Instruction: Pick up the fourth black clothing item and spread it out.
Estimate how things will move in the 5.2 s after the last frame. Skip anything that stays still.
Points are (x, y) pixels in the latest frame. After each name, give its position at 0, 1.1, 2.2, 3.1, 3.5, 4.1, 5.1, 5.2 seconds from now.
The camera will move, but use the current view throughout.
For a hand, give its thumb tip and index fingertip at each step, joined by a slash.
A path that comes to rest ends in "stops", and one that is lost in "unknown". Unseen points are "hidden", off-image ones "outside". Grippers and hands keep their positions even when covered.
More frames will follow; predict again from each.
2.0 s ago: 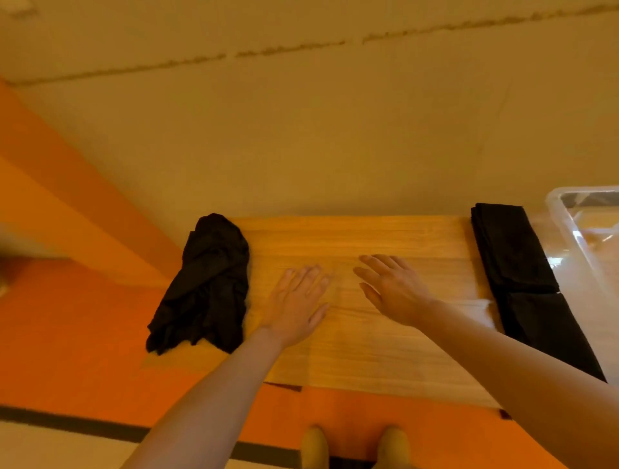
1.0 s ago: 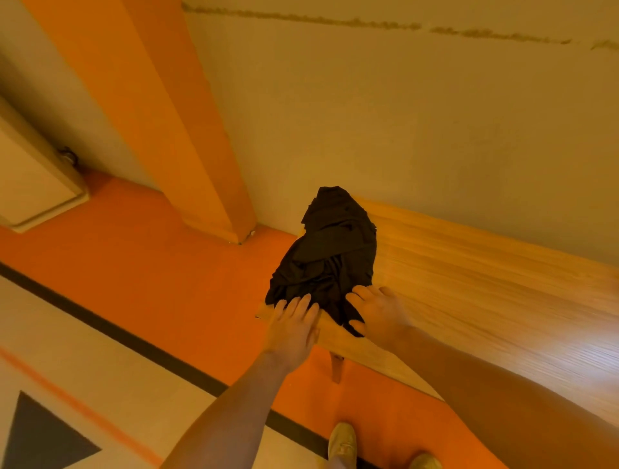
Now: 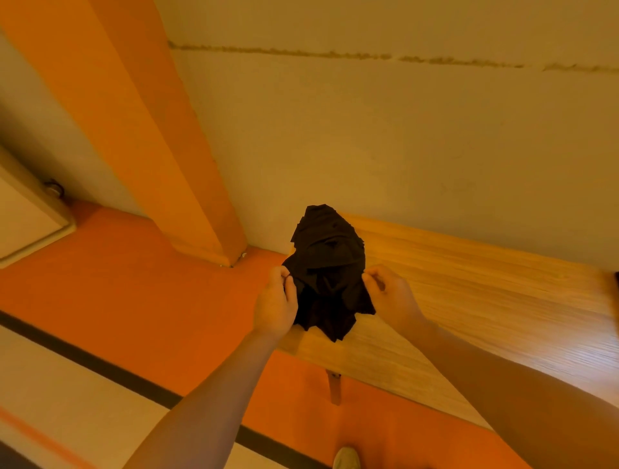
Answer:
black sleeveless shirt: (329, 276) (338, 268) (359, 272) (356, 262) (368, 264) (357, 271) (343, 266) (342, 271)
left hand: (292, 276)/(292, 279) (285, 264)/(289, 279) (366, 230)/(370, 235) (372, 211)/(374, 207) (374, 218)/(378, 210) (360, 228)/(363, 216) (335, 201)/(339, 208) (350, 205)/(351, 215)
right hand: (365, 274)/(360, 275) (390, 232)/(377, 240) (375, 221)/(355, 245) (374, 216)/(373, 212) (390, 211)/(375, 210) (382, 232)/(369, 223) (369, 224)/(356, 204) (354, 234)/(337, 214)

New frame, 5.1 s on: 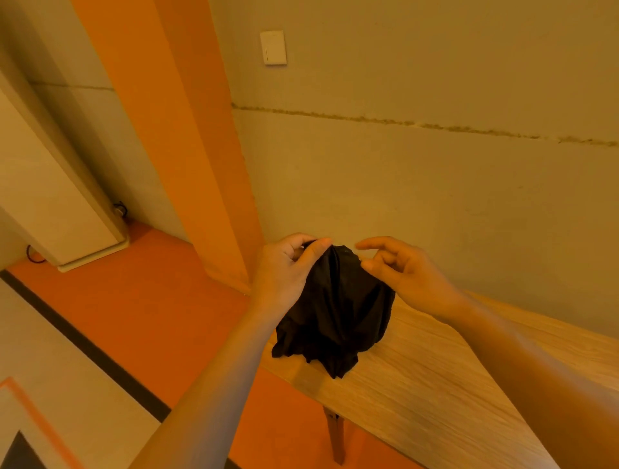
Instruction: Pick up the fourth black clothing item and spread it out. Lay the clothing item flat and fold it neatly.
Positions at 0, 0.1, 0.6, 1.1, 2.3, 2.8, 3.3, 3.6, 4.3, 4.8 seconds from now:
black sleeveless shirt: (340, 298) (340, 303) (338, 304) (384, 281) outside outside outside outside (533, 413) (510, 424)
left hand: (330, 238)/(334, 244) (343, 242)/(344, 251) (317, 262)/(329, 262) (413, 212)/(411, 207) (509, 46)/(497, 49) outside (483, 48)/(483, 44) (445, 213)/(449, 213) (371, 426)/(377, 421) outside/(363, 468)
right hand: (363, 262)/(354, 244) (347, 268)/(336, 250) (368, 271)/(362, 265) (441, 231)/(437, 225) outside outside outside outside outside outside

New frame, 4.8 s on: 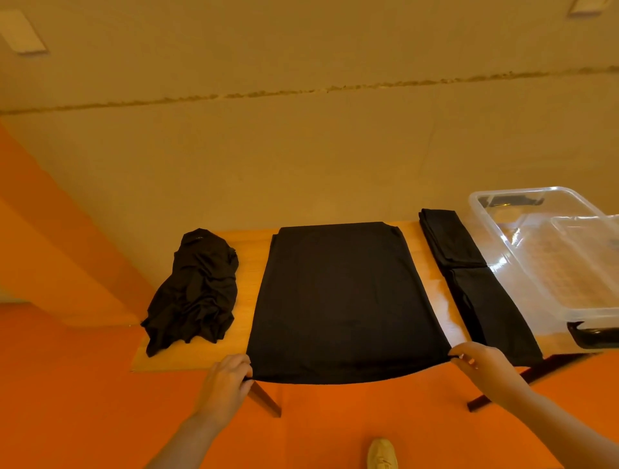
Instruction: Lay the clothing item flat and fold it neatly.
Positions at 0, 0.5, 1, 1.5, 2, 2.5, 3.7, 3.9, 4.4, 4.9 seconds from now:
black sleeveless shirt: (343, 302) (343, 296) (340, 296) (342, 287) (347, 290) (348, 294) (346, 295) (346, 295) (344, 299) (342, 299)
left hand: (251, 411)/(254, 393) (278, 339)/(272, 330) (290, 251)/(279, 239) (288, 246)/(272, 233) (297, 237)/(287, 228) (291, 294)/(284, 278) (276, 369)/(269, 361) (270, 366)/(268, 363) (256, 366)/(248, 359) (248, 374)/(247, 358)
right hand: (455, 366)/(449, 356) (432, 337)/(425, 329) (375, 249)/(382, 232) (384, 241)/(396, 226) (387, 235)/(396, 221) (392, 284)/(397, 265) (432, 363)/(441, 357) (438, 365)/(439, 370) (451, 358)/(457, 345) (460, 361)/(453, 345)

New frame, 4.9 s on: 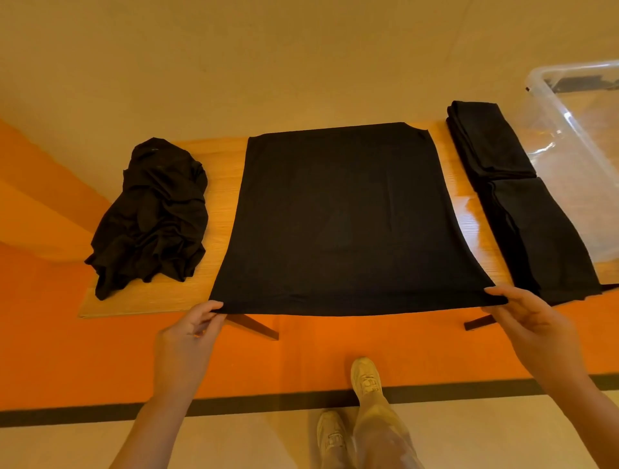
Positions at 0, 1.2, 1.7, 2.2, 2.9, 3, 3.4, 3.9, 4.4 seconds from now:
black sleeveless shirt: (344, 222) (347, 176) (344, 172) (347, 167) (342, 166) (340, 164) (343, 196) (346, 223) (354, 225)
left hand: (223, 318)/(221, 299) (211, 159)/(214, 151) (249, 119)/(249, 124) (301, 140)/(291, 128) (295, 157)/(278, 140) (301, 174)/(288, 152) (301, 230)/(282, 198) (306, 242)/(286, 214) (313, 235)/(292, 206)
right hand: (518, 304)/(500, 281) (483, 142)/(474, 137) (426, 109)/(429, 114) (396, 129)/(402, 117) (399, 143)/(405, 127) (392, 164)/(395, 145) (404, 217)/(407, 189) (403, 230)/(406, 207) (413, 220)/(421, 192)

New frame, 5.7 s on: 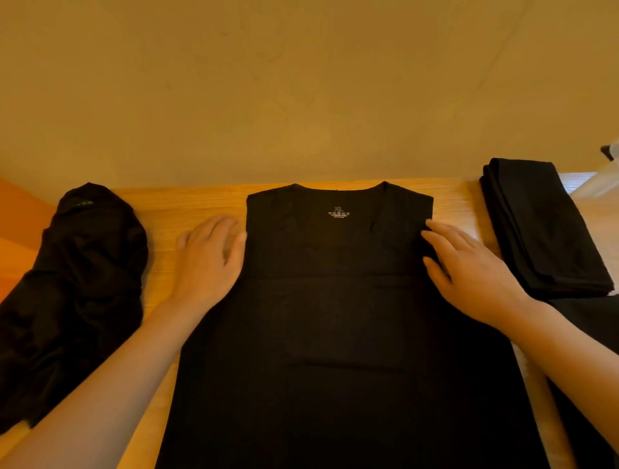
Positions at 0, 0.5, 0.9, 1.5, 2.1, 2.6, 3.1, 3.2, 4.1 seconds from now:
black sleeveless shirt: (346, 329) (340, 354) (341, 360) (339, 371) (336, 310) (339, 307) (337, 304) (340, 305) (335, 312)
left hand: (243, 230)/(235, 213) (219, 347)/(227, 306) (186, 328)/(190, 306) (176, 295)/(176, 288) (205, 198)/(201, 195) (305, 227)/(291, 194) (260, 210)/(245, 181) (296, 229)/(283, 191) (319, 360)/(305, 309)
right hand: (423, 256)/(423, 229) (438, 338)/(426, 295) (483, 327)/(477, 295) (497, 292)/(490, 286) (449, 195)/(452, 185) (364, 225)/(366, 194) (413, 205)/(428, 173) (385, 226)/(392, 190) (357, 373)/(361, 321)

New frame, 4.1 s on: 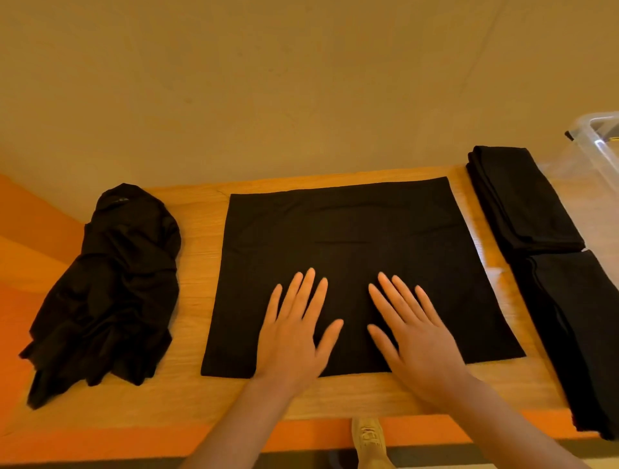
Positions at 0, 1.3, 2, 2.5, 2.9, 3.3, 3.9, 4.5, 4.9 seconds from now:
black sleeveless shirt: (348, 276) (355, 328) (358, 347) (368, 311) (370, 258) (373, 224) (381, 222) (382, 225) (381, 229)
left hand: (338, 316)/(322, 276) (201, 443)/(220, 411) (179, 442)/(189, 412) (167, 331)/(180, 312) (205, 207)/(204, 205) (261, 172)/(265, 173) (370, 231)/(363, 214) (396, 244)/(380, 234) (399, 273)/(386, 246)
right hand: (370, 324)/(372, 284) (508, 433)/(482, 393) outside/(546, 429) (575, 340)/(564, 327) (522, 209)/(521, 204) (480, 169)/(478, 169) (390, 238)/(386, 227) (390, 234)/(383, 230) (389, 245)/(388, 240)

